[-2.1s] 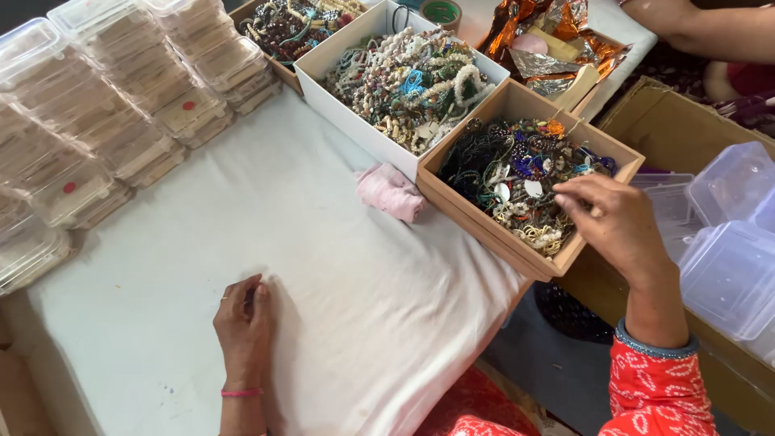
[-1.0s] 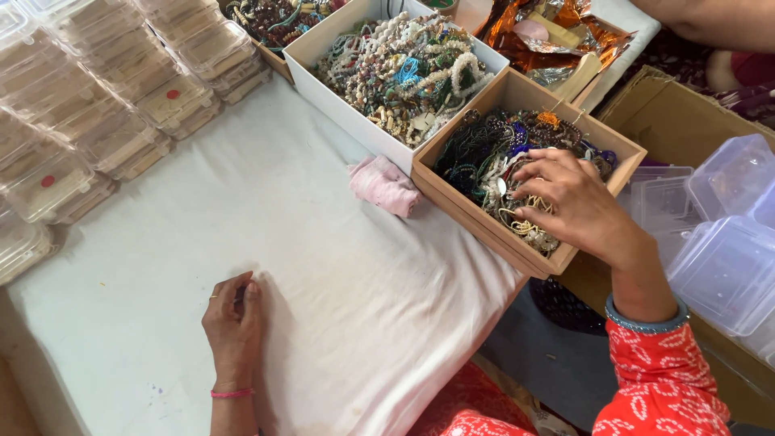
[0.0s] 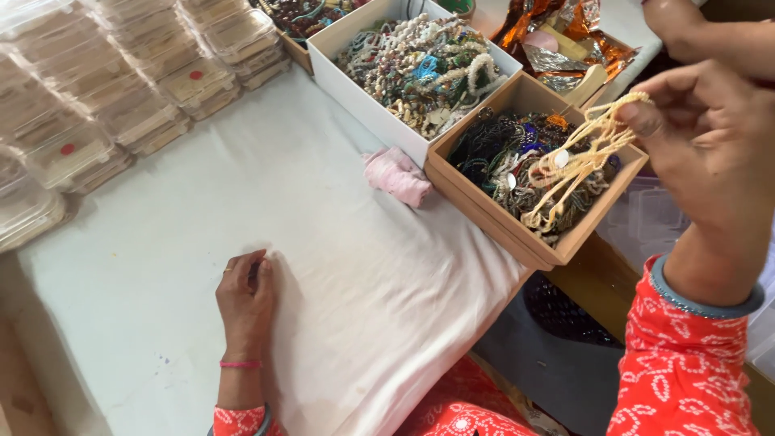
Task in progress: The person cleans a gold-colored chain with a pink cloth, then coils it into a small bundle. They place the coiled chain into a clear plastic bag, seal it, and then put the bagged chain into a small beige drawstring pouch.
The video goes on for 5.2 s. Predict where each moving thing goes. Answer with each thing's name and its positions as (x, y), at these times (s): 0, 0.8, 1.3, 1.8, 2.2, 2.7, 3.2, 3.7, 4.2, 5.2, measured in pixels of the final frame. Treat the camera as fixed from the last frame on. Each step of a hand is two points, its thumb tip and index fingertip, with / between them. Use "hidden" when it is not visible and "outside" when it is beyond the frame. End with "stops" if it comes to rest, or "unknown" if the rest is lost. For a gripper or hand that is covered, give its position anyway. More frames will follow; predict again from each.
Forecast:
gold multi-strand chain: (581, 157) (274, 258) (290, 235) (304, 228) (265, 226) (214, 174) (246, 125) (266, 235) (261, 249) (265, 257)
pink cloth: (396, 177) (396, 177) (396, 177) (396, 177) (396, 177) (396, 177) (396, 177) (369, 169) (355, 187) (264, 206)
left hand: (265, 262)/(264, 252) (163, 270)/(177, 258) (250, 254)/(237, 242) (283, 224)/(278, 217) (229, 192)/(229, 180) (175, 101)/(178, 95) (211, 72)/(224, 55) (239, 310)/(241, 300) (253, 335)/(230, 312) (253, 339)/(238, 324)
right hand: (627, 105)/(645, 106) (331, 166)/(331, 147) (349, 198)/(344, 165) (358, 179)/(356, 162) (359, 180)/(358, 162) (362, 184)/(360, 166) (364, 185)/(361, 169) (371, 197)/(365, 152) (373, 196)/(353, 165) (301, 202)/(274, 192)

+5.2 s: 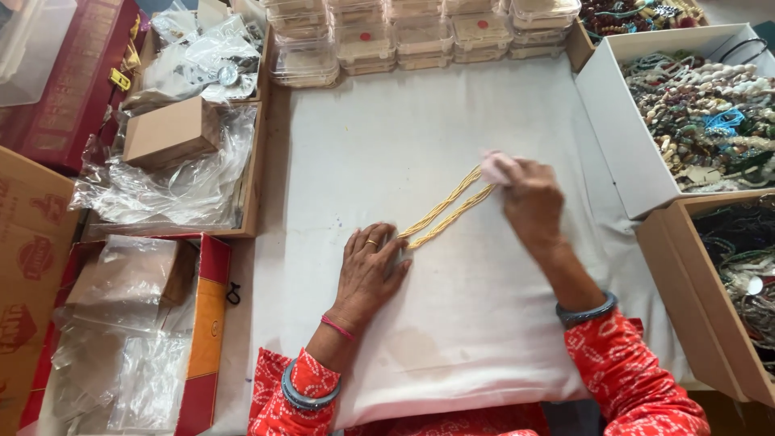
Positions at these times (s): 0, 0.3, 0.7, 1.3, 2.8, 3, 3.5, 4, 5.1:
gold multi-strand chain: (448, 208) (476, 186) (429, 228) (447, 213) (450, 207) (442, 218) (457, 200) (464, 201) (460, 216)
pink cloth: (498, 168) (433, 216) (451, 191) (491, 169) (438, 252) (485, 215) (444, 224) (406, 230) (550, 153)
right hand: (510, 184)/(498, 162) (442, 230)/(419, 226) (463, 208)/(444, 196) (492, 188)/(485, 170) (465, 260)/(438, 265) (504, 228)/(490, 217) (456, 243)/(447, 229) (421, 254)/(400, 234) (546, 172)/(538, 150)

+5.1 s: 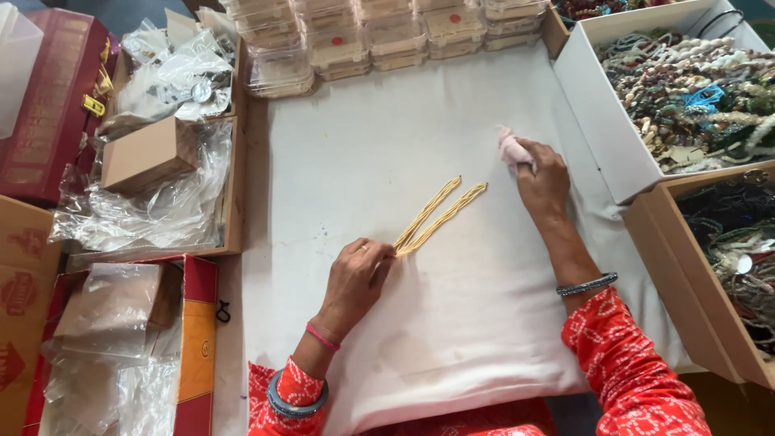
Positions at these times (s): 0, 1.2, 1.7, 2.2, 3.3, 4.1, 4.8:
gold multi-strand chain: (436, 216) (448, 210) (456, 204) (419, 227) (431, 222) (441, 200) (450, 206)
pink cloth: (513, 149) (510, 148) (393, 243) (436, 185) (505, 181) (403, 220) (389, 247)
left hand: (391, 260)/(391, 253) (391, 253)/(394, 235) (384, 264)/(382, 257) (389, 267)/(386, 253) (383, 265)/(378, 257) (378, 273)/(380, 260) (374, 270)/(374, 264)
right hand: (524, 162)/(514, 141) (520, 160)/(519, 139) (421, 254)/(388, 243) (458, 199)/(438, 187) (509, 198)/(506, 182) (433, 233)/(408, 219) (417, 250)/(389, 235)

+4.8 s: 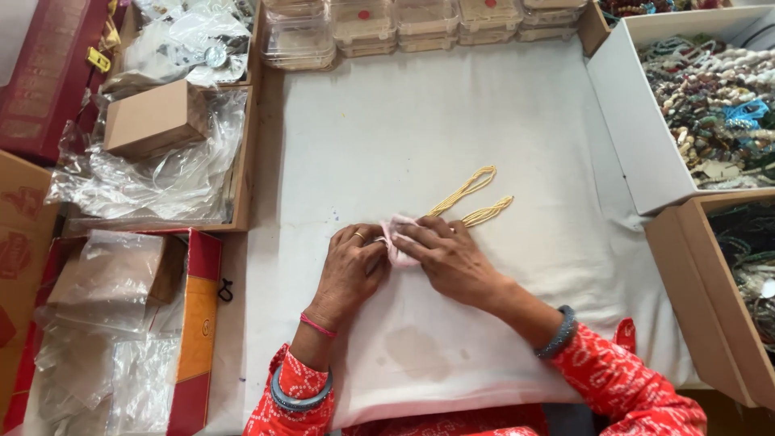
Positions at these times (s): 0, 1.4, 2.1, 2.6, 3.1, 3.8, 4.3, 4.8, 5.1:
gold multi-strand chain: (467, 202) (461, 199) (467, 188) (436, 219) (446, 215) (470, 223) (453, 212) (413, 230) (410, 223)
pink cloth: (402, 240) (410, 246) (417, 217) (466, 176) (535, 153) (525, 157) (528, 157) (434, 200) (426, 225)
left hand: (384, 261)/(385, 255) (385, 257)/(386, 247) (386, 262)/(386, 257) (390, 265)/(388, 253) (386, 256)/(386, 248) (485, 187)/(496, 169) (405, 225)/(404, 218) (384, 255)/(384, 244) (379, 259)/(376, 250)
right hand: (431, 245)/(403, 227) (435, 253)/(406, 247) (445, 224)/(421, 210) (492, 190)/(471, 166) (548, 166)/(542, 143) (543, 171)/(536, 149) (545, 171)/(540, 151) (461, 214)/(447, 192) (448, 232)/(429, 223)

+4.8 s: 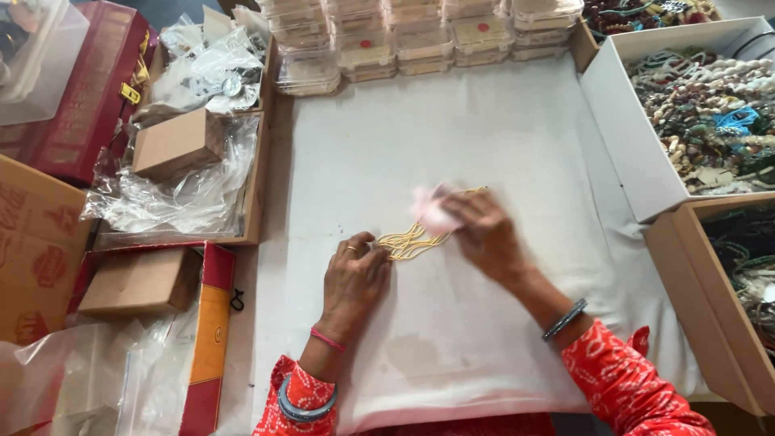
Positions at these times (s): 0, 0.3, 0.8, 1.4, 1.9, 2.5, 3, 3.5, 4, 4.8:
gold multi-strand chain: (414, 240) (412, 233) (462, 210) (454, 210) (432, 228) (441, 226) (427, 245) (460, 216) (430, 245) (462, 219)
pink cloth: (434, 211) (425, 235) (392, 248) (423, 246) (476, 195) (489, 186) (432, 211) (433, 253) (437, 207) (413, 272)
left hand: (387, 264)/(387, 253) (383, 267)/(379, 260) (393, 281)/(393, 261) (387, 275)/(390, 264) (393, 277)/(397, 262) (391, 271)/(393, 257) (395, 278)/(397, 268) (404, 273)/(402, 262) (404, 285)/(397, 272) (394, 277)/(392, 269)
right hand: (460, 224)/(445, 202) (449, 241)/(430, 233) (420, 249)/(394, 241) (465, 238)/(430, 231) (501, 204)/(485, 190) (513, 198)/(498, 178) (463, 219)/(442, 203) (467, 260)/(435, 254) (470, 223)/(452, 204) (436, 281)/(412, 277)

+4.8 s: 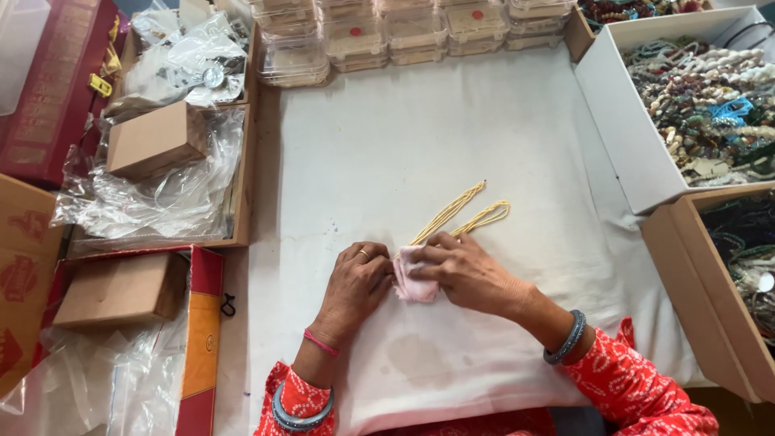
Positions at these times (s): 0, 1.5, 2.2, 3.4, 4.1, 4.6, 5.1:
gold multi-strand chain: (460, 216) (467, 214) (447, 233) (464, 229) (492, 206) (503, 201) (501, 202)
pink cloth: (415, 274) (397, 266) (547, 165) (587, 175) stops
left hand: (392, 277)/(390, 269) (382, 287)/(383, 276) (385, 276)/(386, 270) (441, 225)/(451, 216) (423, 214)/(438, 209) (416, 207)/(439, 206) (440, 224)/(432, 212)
right hand: (435, 279)/(411, 277) (418, 275)/(393, 258) (549, 182)/(555, 157) (473, 213)/(469, 206) (518, 179)/(520, 154) (449, 226)/(440, 219) (450, 221)/(441, 216)

